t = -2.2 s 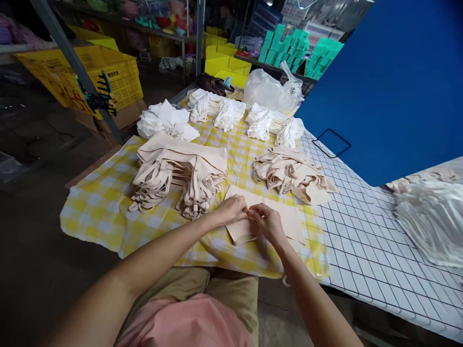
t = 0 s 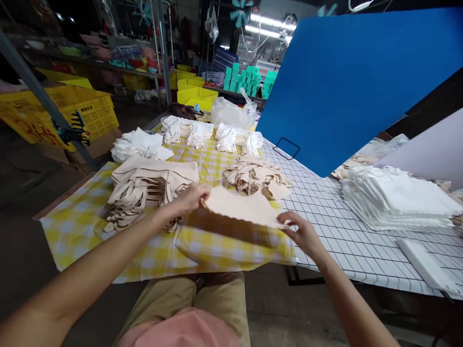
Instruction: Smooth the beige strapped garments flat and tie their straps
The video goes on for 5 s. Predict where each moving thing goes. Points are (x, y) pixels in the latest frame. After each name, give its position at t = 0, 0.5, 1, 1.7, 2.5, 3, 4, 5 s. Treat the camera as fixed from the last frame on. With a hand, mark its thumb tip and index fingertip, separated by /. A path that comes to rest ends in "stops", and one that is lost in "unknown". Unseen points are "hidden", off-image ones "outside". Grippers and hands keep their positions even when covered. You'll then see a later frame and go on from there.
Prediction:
beige strapped camisole: (244, 207) (233, 232) (243, 214) (184, 133) (152, 167) (163, 172) (158, 171) (158, 171)
beige strapped camisole: hidden hidden hidden hidden hidden hidden (225, 194) (209, 225)
left hand: (202, 200)/(203, 203) (192, 233)/(200, 239) (199, 186)/(199, 193) (131, 94)/(145, 112) (128, 147)/(126, 155) (135, 159)/(133, 162) (222, 201)/(223, 205) (197, 225)/(196, 216)
right hand: (278, 226)/(280, 226) (275, 257)/(263, 253) (297, 210)/(293, 213) (247, 110)/(254, 127) (189, 152)/(193, 161) (194, 164)/(195, 168) (220, 221)/(216, 227) (219, 198)/(215, 199)

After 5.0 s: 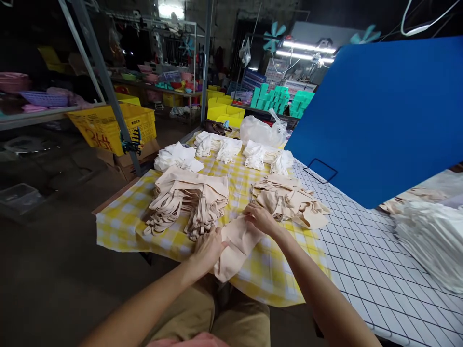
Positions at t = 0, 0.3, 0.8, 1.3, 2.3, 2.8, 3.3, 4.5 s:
beige strapped camisole: (236, 245) (240, 244) (288, 278) (252, 247) (324, 251) (348, 261) (308, 286) (266, 245)
left hand: (225, 242)/(223, 233) (240, 233)/(238, 237) (250, 192)/(244, 194) (231, 207)/(226, 208) (251, 233)/(243, 232) (257, 197)/(243, 196) (251, 222)/(244, 220) (241, 244)/(236, 222)
right hand: (247, 217)/(243, 218) (282, 226)/(285, 233) (351, 245)/(339, 233) (293, 259)/(306, 268) (433, 219)/(403, 220) outside (410, 284)/(402, 259) (309, 260)/(305, 251)

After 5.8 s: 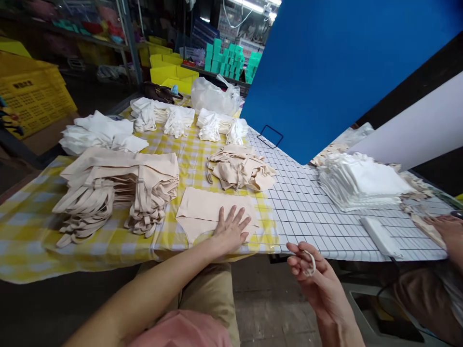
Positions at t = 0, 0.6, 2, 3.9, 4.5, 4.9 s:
left hand: (249, 232)/(250, 218) (246, 230)/(250, 218) (235, 220)/(234, 221) (185, 226)/(193, 217) (196, 237)/(198, 217) (198, 234)/(203, 217)
right hand: (305, 262)/(301, 247) (311, 227)/(303, 235) (242, 217)/(241, 220) (208, 284)/(203, 276) (200, 301)/(201, 313) (234, 251)/(235, 257)

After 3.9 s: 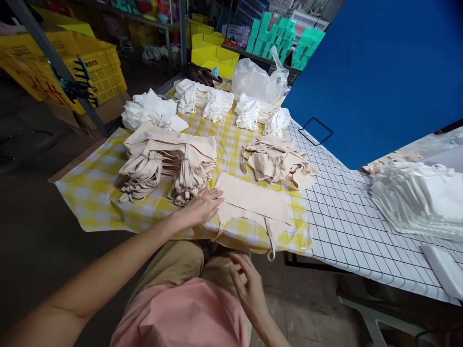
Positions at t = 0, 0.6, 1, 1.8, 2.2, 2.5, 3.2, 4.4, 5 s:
left hand: (217, 208)/(224, 202) (225, 221)/(229, 203) (229, 219)/(235, 204) (239, 217)/(238, 223) (234, 203)/(234, 206) (237, 199)/(237, 201) (237, 200)/(236, 201) (223, 180)/(219, 176) (231, 179)/(233, 177)
right hand: (234, 266)/(229, 257) (230, 278)/(228, 289) (274, 243)/(272, 248) (252, 218)/(244, 221) (252, 206)/(251, 205) (246, 201)/(244, 202) (240, 196)/(238, 197) (281, 200)/(286, 204) (294, 197)/(299, 202)

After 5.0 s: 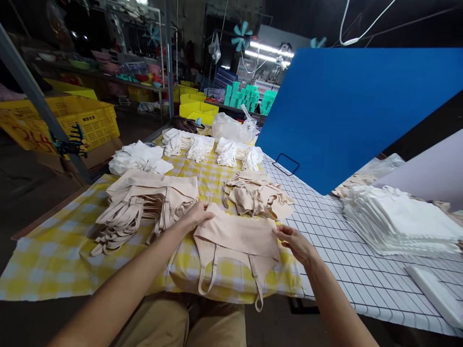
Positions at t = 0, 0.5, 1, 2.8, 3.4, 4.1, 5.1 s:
beige strapped camisole: (237, 238) (245, 230) (233, 265) (150, 187) (159, 184) (154, 186) (154, 186)
beige strapped camisole: hidden hidden hidden hidden hidden (253, 190) (231, 219)
left hand: (213, 215)/(215, 213) (202, 220)/(205, 227) (193, 264)/(198, 274) unknown
right hand: (272, 229)/(278, 233) (291, 247)/(294, 249) (273, 293)/(265, 293) (191, 170)/(195, 181) (200, 182)/(203, 181) (252, 176)/(249, 175) (241, 169)/(248, 180)

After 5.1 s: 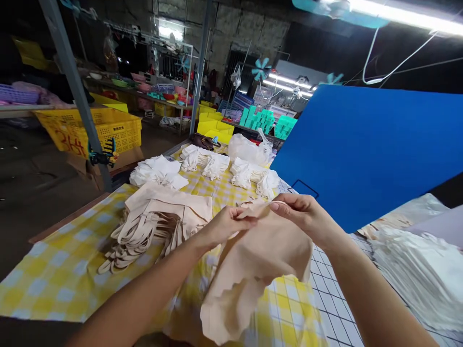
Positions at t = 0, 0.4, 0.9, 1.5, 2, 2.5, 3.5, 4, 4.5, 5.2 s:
beige strapped camisole: (255, 260) (260, 256) (236, 300) (233, 294) (235, 297) (236, 285) (262, 261) hidden outside (246, 273)
left hand: (261, 222)/(259, 221) (248, 230)/(244, 239) (227, 265)/(234, 259) (203, 339)/(214, 335) (209, 337)/(217, 343) (208, 259)/(210, 263) (220, 229)/(218, 231) (253, 220)/(245, 209) (221, 272)/(227, 265) (226, 257)/(232, 239)
right hand: (271, 205)/(276, 216) (279, 231)/(275, 228) (272, 272)/(272, 272) (266, 320)/(264, 326) (274, 310)/(274, 317) (271, 269)/(273, 270) (310, 271)/(313, 279) unknown

